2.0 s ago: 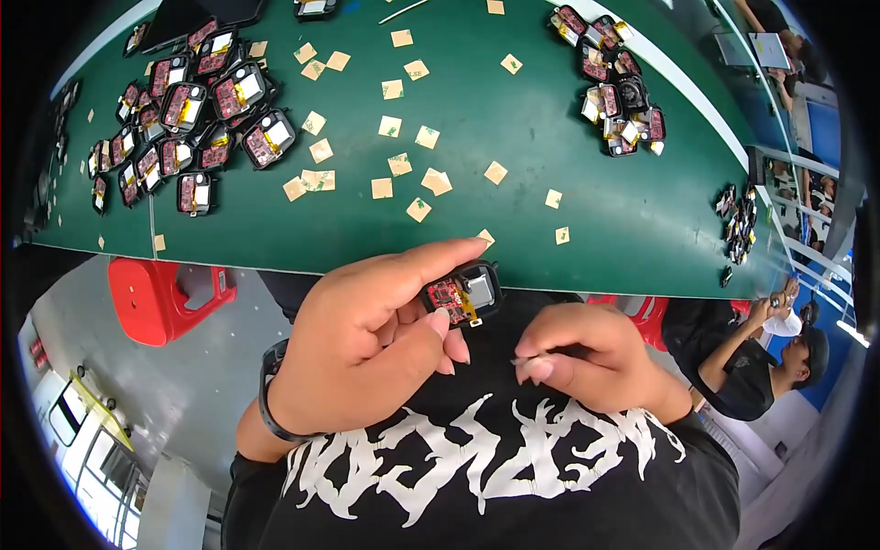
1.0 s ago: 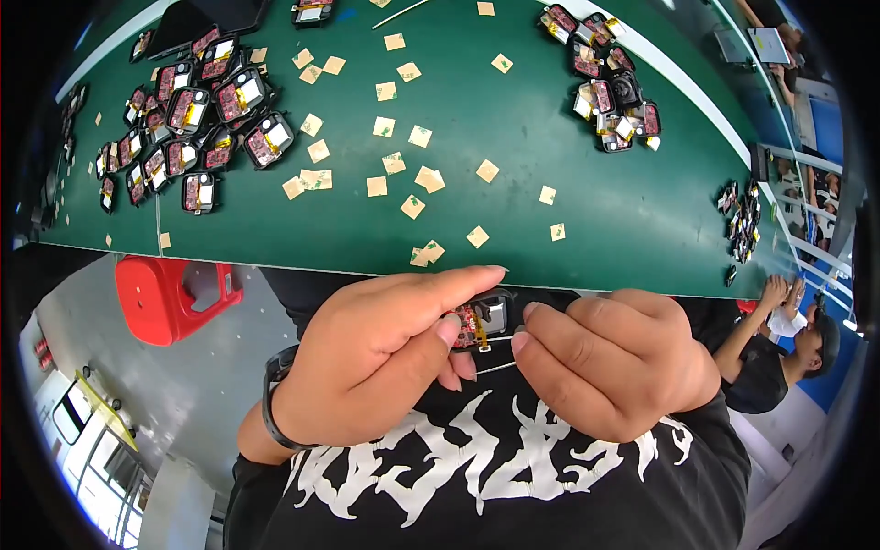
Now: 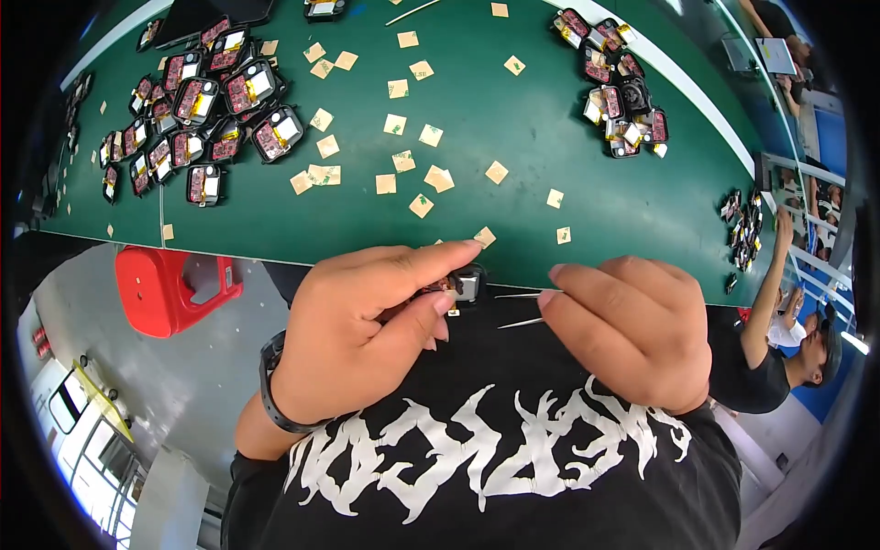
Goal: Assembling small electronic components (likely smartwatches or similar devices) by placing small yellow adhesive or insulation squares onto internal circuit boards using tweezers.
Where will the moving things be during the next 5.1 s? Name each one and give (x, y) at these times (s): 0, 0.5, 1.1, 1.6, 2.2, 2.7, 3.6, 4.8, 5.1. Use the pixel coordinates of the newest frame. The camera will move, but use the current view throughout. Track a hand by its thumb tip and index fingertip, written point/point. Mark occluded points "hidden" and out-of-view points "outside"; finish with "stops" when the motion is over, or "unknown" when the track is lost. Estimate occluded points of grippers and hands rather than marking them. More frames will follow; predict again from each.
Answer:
metal tweezers: (525, 309) (491, 347) (477, 341) (481, 351) hidden hidden hidden (512, 260) (472, 267)
black smartwatch case with red circuit board: (458, 287) (453, 285) (472, 314) (480, 322) (252, 209) (125, 131) (113, 110) stops
black smartwatch case with red circuit board: hidden hidden hidden hidden hidden hidden hidden (429, 207) (373, 237)
bunch of smartwatch cases with loose batteries: (613, 82) (613, 82) (613, 82) (613, 82) (613, 82) (592, 97) (539, 132) stops
left hand: (439, 303)/(471, 250) (414, 307)/(453, 238) (405, 334)/(478, 269) (417, 339)/(490, 286) (241, 224)/(239, 181) (120, 131)/(117, 124) (454, 94)/(469, 52) (390, 229)/(347, 146) (348, 265)/(264, 188)
right hand: (570, 319)/(562, 299) (536, 346)/(529, 331) (530, 353)/(523, 328) (536, 359)/(528, 339) (643, 160)/(656, 179) (584, 93)/(613, 104) (635, 151)/(638, 186) (520, 301)/(517, 278) (470, 309)/(482, 293)

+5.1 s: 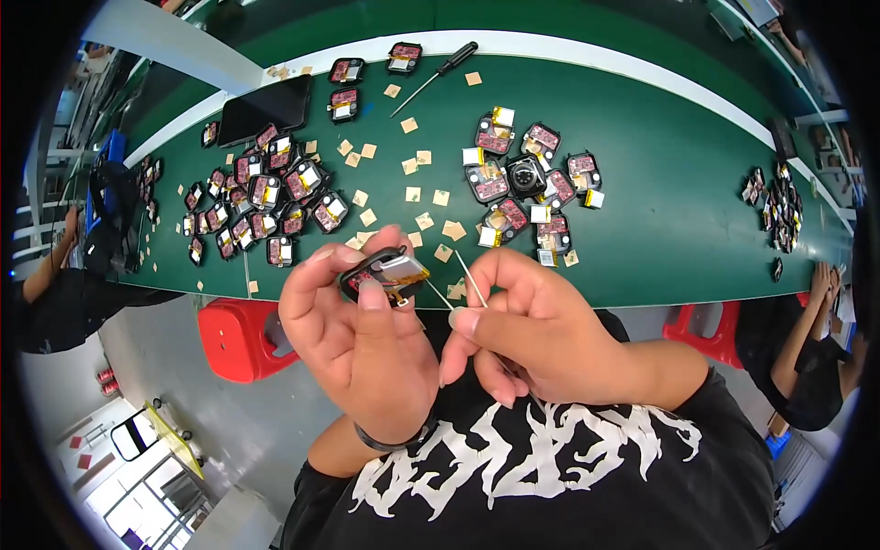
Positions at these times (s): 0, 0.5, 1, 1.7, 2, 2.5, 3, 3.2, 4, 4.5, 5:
metal tweezers: (461, 290) (453, 293) (463, 286) (491, 240) (499, 268) (514, 284) (530, 276) (523, 273) (528, 259) (527, 270) (511, 279)
black smartwatch case with red circuit board: (382, 274) (395, 284) (413, 261) (456, 272) (460, 287) (461, 284) (472, 282) (470, 285) (471, 291) (468, 300) (455, 305)
tan adhesive backing square: hidden hidden (459, 283) (472, 211) (475, 249) (485, 263) (505, 260) (499, 258) (510, 242) (511, 257) (492, 269)
left hand: (370, 292)/(316, 251) (384, 302)/(342, 274) (397, 281)/(377, 266) (457, 282)/(457, 243) (465, 296)/(469, 257) (462, 295)/(470, 261) (469, 298)/(477, 267) (470, 301)/(473, 267) (461, 306)/(475, 272) (467, 314)/(471, 270) (454, 324)/(467, 274)
right hand: (459, 319)/(475, 309) (452, 320)/(469, 311) (459, 310)/(480, 290) (463, 266)/(470, 254) (480, 294)/(488, 280) (491, 298)/(496, 277) (494, 294)/(501, 285) (493, 295)/(499, 291) (483, 293)/(490, 286) (490, 288)/(488, 304) (480, 297)/(479, 308)

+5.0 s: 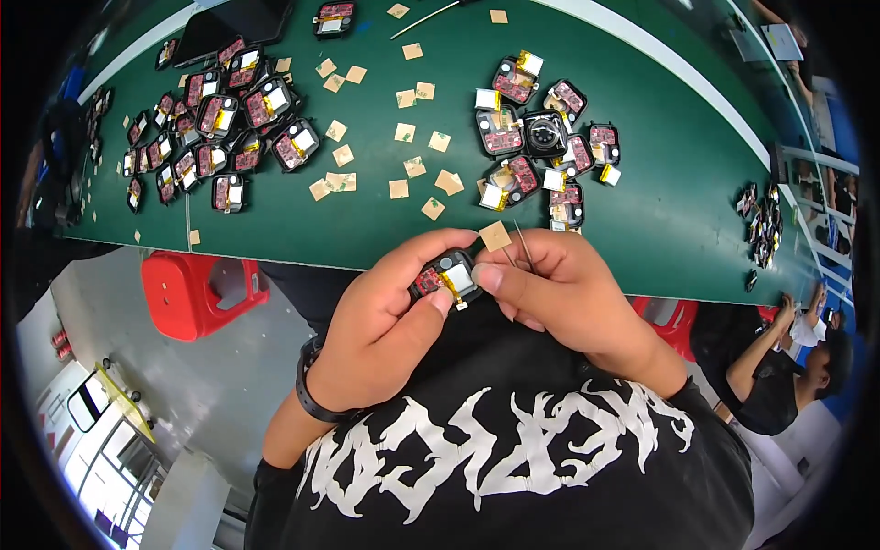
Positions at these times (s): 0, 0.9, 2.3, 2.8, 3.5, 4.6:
metal tweezers: (517, 250) hidden (573, 244) (539, 251) (520, 241) (509, 255)
black smartwatch case with red circuit board: (445, 275) (310, 201) hidden hidden hidden hidden
black smartwatch case with red circuit board: (565, 205) (572, 216) (470, 237) (482, 236) (478, 237) (470, 246)
left hand: (442, 298)/(461, 238) (299, 237)/(292, 172) (464, 248)/(469, 212) (462, 256)/(480, 204) (448, 253)/(462, 217) (457, 260)/(447, 236)
right hand: (479, 269)/(472, 280) (542, 241)/(589, 186) (560, 248)/(540, 281) (528, 272)/(537, 278) (500, 258)/(513, 267) (494, 276)/(525, 267)

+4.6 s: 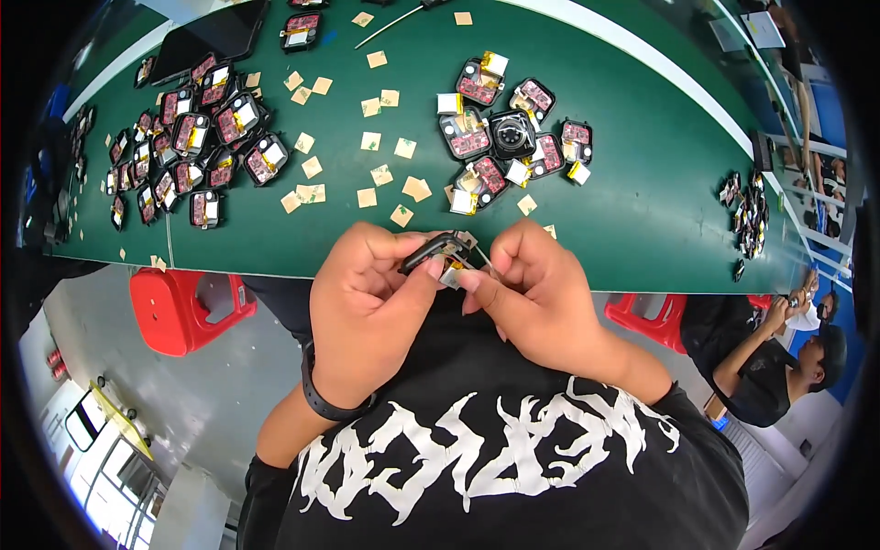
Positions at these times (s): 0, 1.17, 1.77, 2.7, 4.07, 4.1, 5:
metal tweezers: (480, 258) (469, 266) (498, 212) (494, 323) (558, 335) (553, 326) (498, 336)
black smartwatch case with red circuit board: (437, 252) (437, 259) (445, 262) (457, 284) (456, 322) (457, 323) (455, 313)
tan adhesive backing square: hidden hidden (493, 212) (467, 318) (542, 344) (529, 333) hidden
left hand: (427, 266)/(416, 242) (440, 268)/(431, 252) (442, 282)/(440, 258) (448, 298)/(463, 254) (421, 338)/(465, 278) (422, 339)/(466, 278) (429, 328)/(458, 270)
right hand: (465, 281)/(497, 270) (473, 281)/(480, 268) (461, 262)/(475, 256) (502, 306)/(489, 291) (513, 368)/(578, 328) (510, 366)/(573, 328) (548, 341)/(541, 322)

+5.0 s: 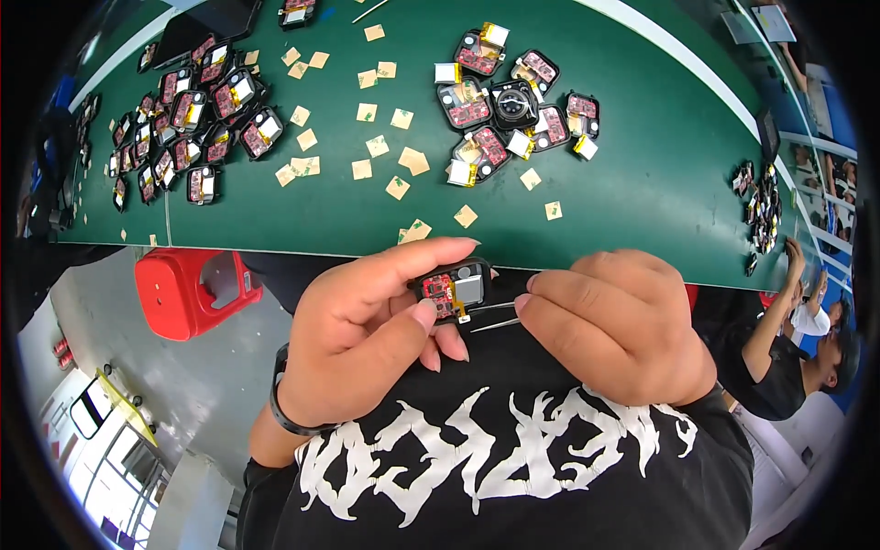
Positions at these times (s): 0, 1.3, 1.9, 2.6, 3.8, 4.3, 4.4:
metal tweezers: (498, 316) (480, 332) (484, 337) (496, 324) (531, 279) (520, 251) (519, 248)
black smartwatch case with red circuit board: (452, 290) (458, 299) (461, 307) (459, 297) (427, 243) (164, 150) (158, 136)
left hand: (423, 305)/(456, 244) (432, 315)/(467, 251) (430, 324)/(472, 262) (429, 318)/(472, 247) (406, 262)/(428, 211) (165, 162)/(160, 134) (158, 147)/(152, 120)
right hand: (553, 324)/(545, 302) (527, 339)/(522, 318) (533, 349)/(529, 326) (542, 330)/(543, 315) (564, 281)/(550, 244) (528, 132)/(545, 97) (520, 128)/(540, 97)

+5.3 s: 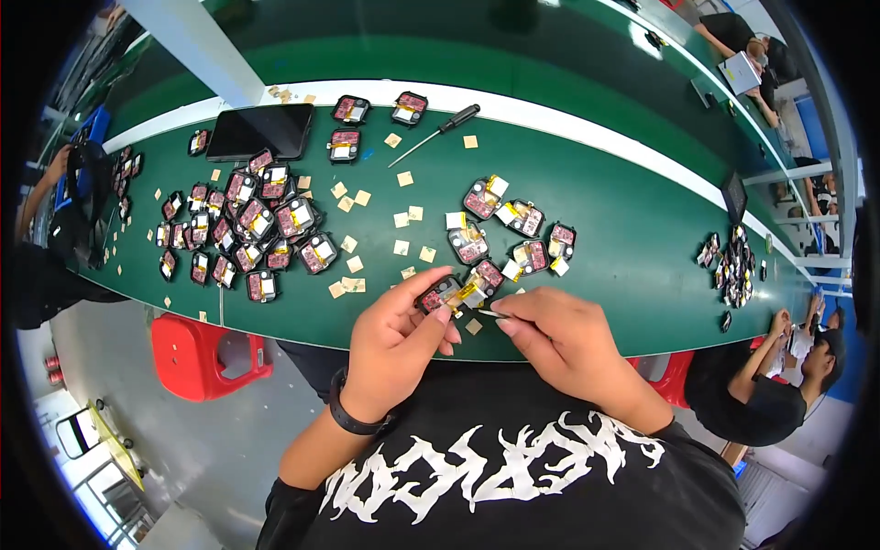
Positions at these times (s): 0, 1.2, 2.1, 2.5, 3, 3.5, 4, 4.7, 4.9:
black smartwatch case with round sensor back: (441, 296) (436, 304) (437, 318) (454, 315) (465, 312) (465, 330) (465, 334) (470, 370) (479, 377)
tan adhesive backing square: hidden hidden hidden (554, 335) (545, 326) (531, 296) (529, 303) (554, 356) (561, 357)
left hand: (444, 312)/(447, 273) (436, 319)/(437, 276) (443, 326)/(447, 286) (454, 322)/(461, 291) (460, 334)/(470, 295) (456, 349)/(473, 313) (460, 345)/(479, 316) (465, 386)/(473, 354) (467, 394)/(481, 347)
right hand: (503, 327)/(502, 306) (470, 328)/(479, 298) (483, 334)/(475, 313) (488, 327)/(491, 318) (485, 325)/(483, 310) (474, 339)/(484, 319) (474, 342)/(491, 331) (488, 380)/(495, 370) (494, 384)/(501, 370)

